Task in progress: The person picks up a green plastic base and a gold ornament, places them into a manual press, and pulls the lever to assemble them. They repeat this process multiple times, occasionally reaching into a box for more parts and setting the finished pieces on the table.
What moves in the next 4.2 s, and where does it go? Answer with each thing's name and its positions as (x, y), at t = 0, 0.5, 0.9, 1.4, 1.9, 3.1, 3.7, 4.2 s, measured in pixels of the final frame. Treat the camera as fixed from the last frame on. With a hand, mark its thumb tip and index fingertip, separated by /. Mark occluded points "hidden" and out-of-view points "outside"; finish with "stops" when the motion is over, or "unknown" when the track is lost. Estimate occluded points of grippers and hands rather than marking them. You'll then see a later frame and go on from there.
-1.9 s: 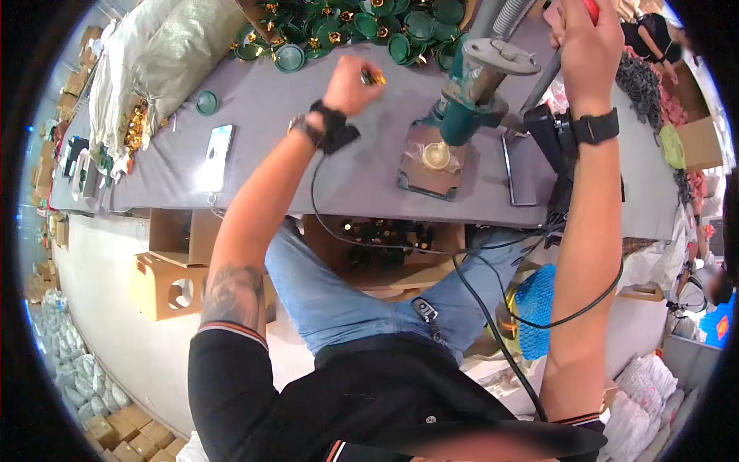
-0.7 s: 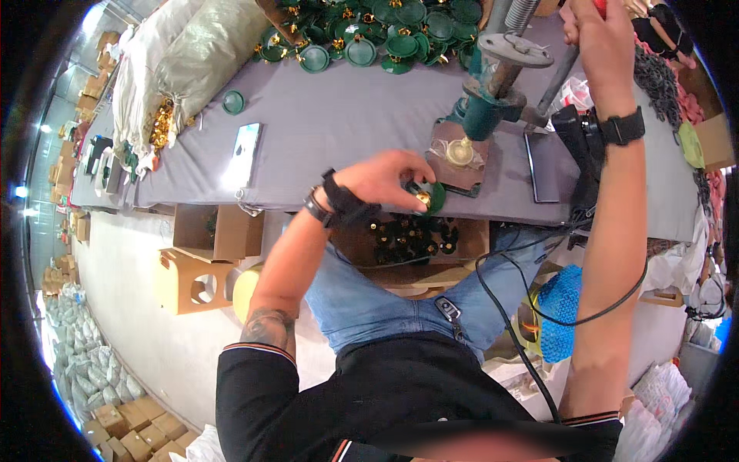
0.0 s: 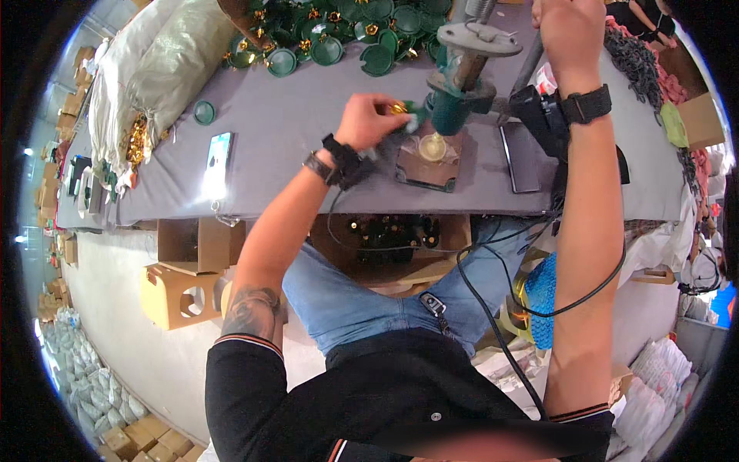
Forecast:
metal press lever with red knob: (531, 60) (507, 170) (527, 61) (518, 55) (520, 56) (523, 67) (516, 50) (520, 57)
green base with gold ornament: (405, 113) (425, 153) (415, 155) (365, 277) hidden hidden hidden hidden
green base with gold ornament: (376, 60) (376, 60) (376, 60) (359, 62) (370, 129) (400, 157) hidden hidden
green base with gold ornament: (326, 50) (326, 50) (326, 50) (326, 50) (326, 50) (326, 50) (305, 57) (367, 165)
left hand: (409, 119)/(398, 111) (438, 156)/(429, 137) (429, 152)/(417, 140) (365, 63)/(352, 51) (369, 136)/(356, 124) (426, 158)/(415, 142) (301, 59)/(296, 56) (371, 171)/(361, 154)
right hand: outside (474, 249)/(488, 253) outside outside outside outside outside outside

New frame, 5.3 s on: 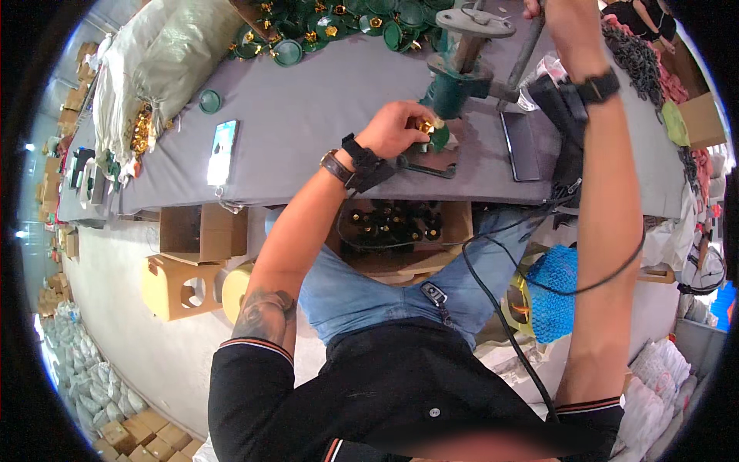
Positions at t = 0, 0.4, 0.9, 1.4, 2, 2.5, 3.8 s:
metal press lever with red knob: (527, 51) (522, 54) (528, 48) (559, 28) (545, 25) (533, 44) (530, 49)
green base with gold ornament: (432, 133) (400, 153) (374, 244) hidden hidden hidden hidden
left hand: (429, 139)/(431, 126) (387, 163)/(397, 141) (306, 70)/(276, 52) outside outside (362, 68)/(370, 42) (425, 137)/(420, 125)

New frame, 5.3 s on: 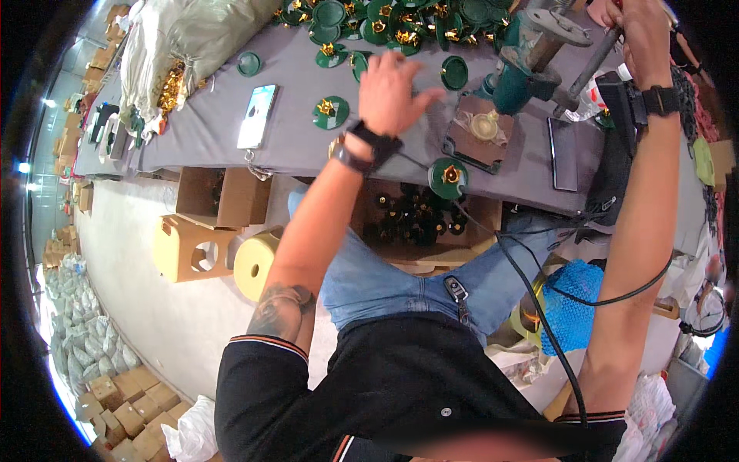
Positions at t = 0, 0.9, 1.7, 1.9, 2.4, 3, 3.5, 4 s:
metal press lever with red knob: (596, 60) (596, 64) (596, 59) (598, 67) (589, 63) (557, 158) (594, 59) (589, 58)
green base with gold ornament: hidden (486, 127) (480, 130) (437, 152) (410, 181) hidden hidden hidden
green base with gold ornament: (330, 112) (330, 112) (330, 112) (330, 112) (419, 116) (494, 127) (482, 135) (419, 154)
left hand: (439, 86)/(423, 62) (488, 128)/(484, 111) (482, 135)/(479, 120) (444, 154)/(444, 129) (422, 122)/(413, 108) (495, 135)/(493, 115) (488, 138)/(477, 125) (348, 82)/(349, 73)
right hand: outside outside outside outside outside (513, 216)/(510, 217) outside outside

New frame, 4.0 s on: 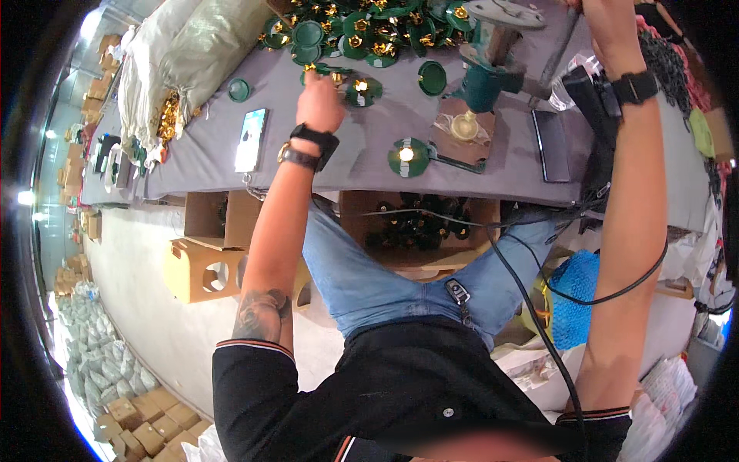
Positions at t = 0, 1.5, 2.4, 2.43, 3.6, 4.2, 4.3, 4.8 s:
green base with gold ornament: (336, 84) (472, 127) (422, 144) (422, 144) (422, 144) hidden hidden hidden
green base with gold ornament: (363, 90) (363, 90) (383, 85) (392, 87) (451, 112) (414, 177) stops
green base with gold ornament: (431, 77) (431, 77) (431, 77) (431, 77) (431, 77) (431, 78) (422, 86) (441, 112)
left hand: (334, 98)/(335, 89) (481, 130)/(465, 119) (391, 86)/(379, 78) (403, 90)/(393, 81) (458, 112)/(447, 101) (429, 78)/(423, 68) (420, 91)/(417, 82) (441, 120)/(435, 107)

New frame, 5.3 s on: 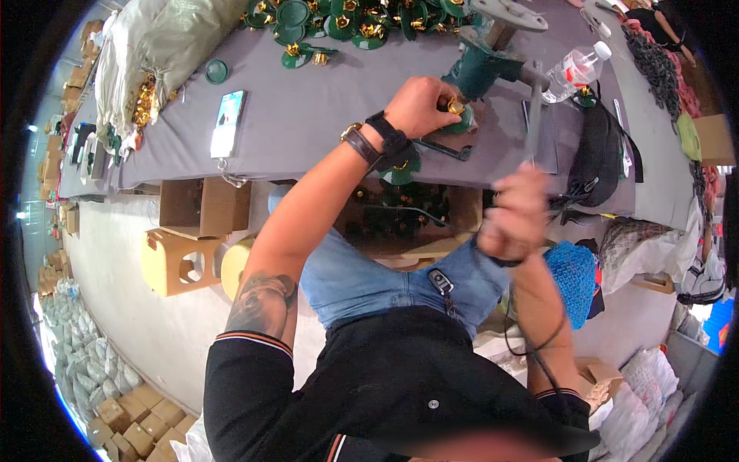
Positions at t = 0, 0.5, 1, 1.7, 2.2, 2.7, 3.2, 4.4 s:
metal press lever with red knob: (533, 133) (550, 32) (554, 40) (552, 40) (522, 137) (554, 36) (549, 36) (554, 44)
green base with gold ornament: (456, 114) (435, 110) (391, 164) hidden hidden hidden hidden hidden
green base with gold ornament: (321, 55) (321, 55) (316, 60) (452, 111) (457, 113) (424, 111) hidden hidden
green base with gold ornament: (296, 54) (296, 54) (296, 54) (296, 54) (296, 54) (296, 54) (287, 61) (449, 111)
left hand: (461, 122)/(455, 102) (446, 113)/(435, 100) (312, 58)/(331, 44) (448, 115)/(443, 98) (457, 121)/(451, 100) (430, 111)/(418, 102) (299, 58)/(285, 55) (457, 113)/(446, 100)
right hand: (493, 212)/(498, 214) outside outside outside (485, 217)/(489, 217) outside outside unknown

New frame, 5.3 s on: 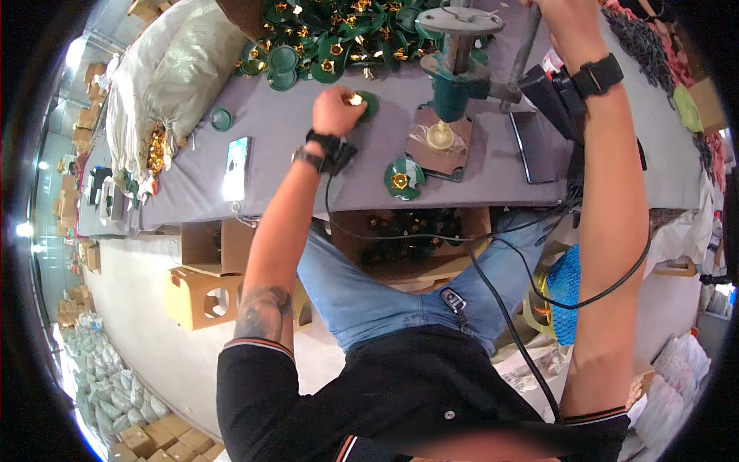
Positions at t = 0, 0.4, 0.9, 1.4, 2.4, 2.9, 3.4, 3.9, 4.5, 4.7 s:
metal press lever with red knob: (525, 49) (522, 54) (516, 134) (529, 48) (527, 48) (509, 148) (531, 49) (518, 43) (521, 62) (510, 145)
green base with gold ornament: (361, 105) (440, 138) (440, 137) (399, 205) hidden hidden hidden hidden hidden hidden
green base with gold ornament: hidden (362, 71) (362, 71) (362, 71) (443, 134) (447, 135) (407, 197) hidden hidden hidden
green base with gold ornament: hidden hidden hidden hidden (363, 68) (363, 68) (363, 68) (355, 81) (435, 133) (446, 134)
left hand: (368, 103)/(356, 96) (448, 140)/(440, 122) (446, 141)/(435, 125) (401, 176)/(402, 162) (449, 137)/(440, 119) (456, 146)/(447, 124) (413, 164)/(413, 140) (363, 79)/(352, 71) (446, 138)/(436, 126) (455, 142)/(445, 126)
right hand: outside outside (510, 192)/(512, 189) outside outside (472, 234)/(474, 232) outside outside outside/(541, 2) (474, 219)/(481, 217)

